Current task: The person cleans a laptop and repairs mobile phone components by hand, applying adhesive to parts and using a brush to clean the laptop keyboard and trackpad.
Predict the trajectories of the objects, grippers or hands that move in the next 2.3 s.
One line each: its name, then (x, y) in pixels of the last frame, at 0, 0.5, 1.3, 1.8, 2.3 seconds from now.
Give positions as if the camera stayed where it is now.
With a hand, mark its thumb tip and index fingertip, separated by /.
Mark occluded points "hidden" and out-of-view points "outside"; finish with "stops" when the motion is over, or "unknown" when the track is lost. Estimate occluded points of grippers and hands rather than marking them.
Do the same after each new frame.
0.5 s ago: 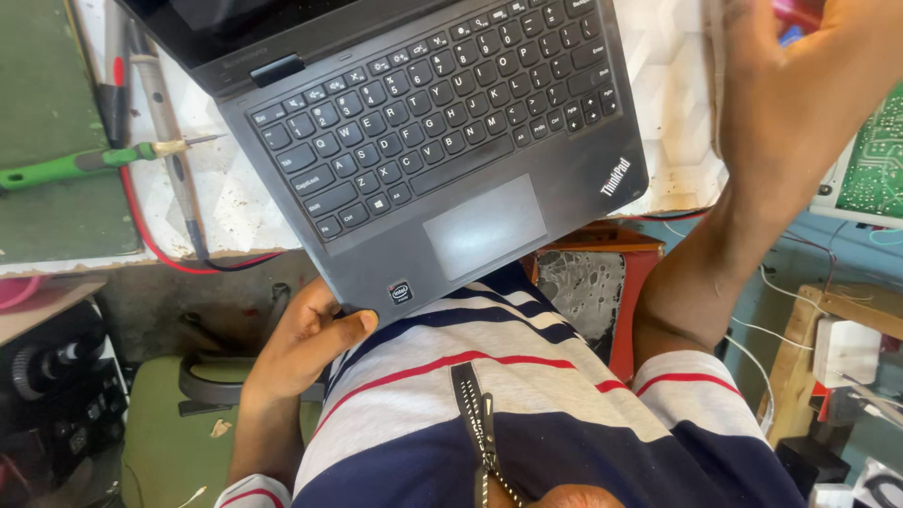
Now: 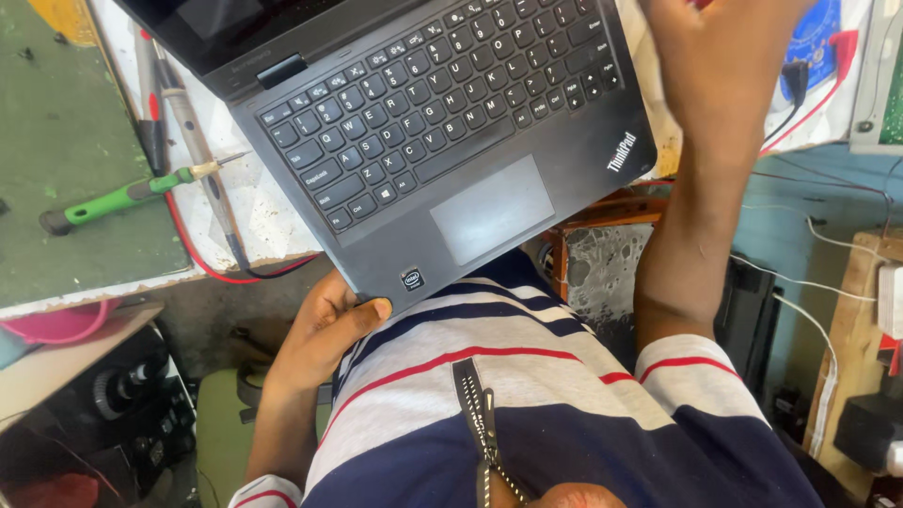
black ThinkPad laptop: (430, 113) (437, 107) (436, 117) (427, 122) (435, 135)
pink toothbrush: hidden (680, 125) (630, 142) (626, 149) (635, 169)
left hand: (378, 307)/(395, 270) (369, 287)/(395, 263) (334, 333)/(297, 306) (308, 270)/(329, 224) (308, 267)/(334, 231)
right hand: (714, 22)/(741, 20) (652, 132)/(664, 118) (625, 178)/(633, 126) (621, 184)/(622, 138) (627, 204)/(634, 157)

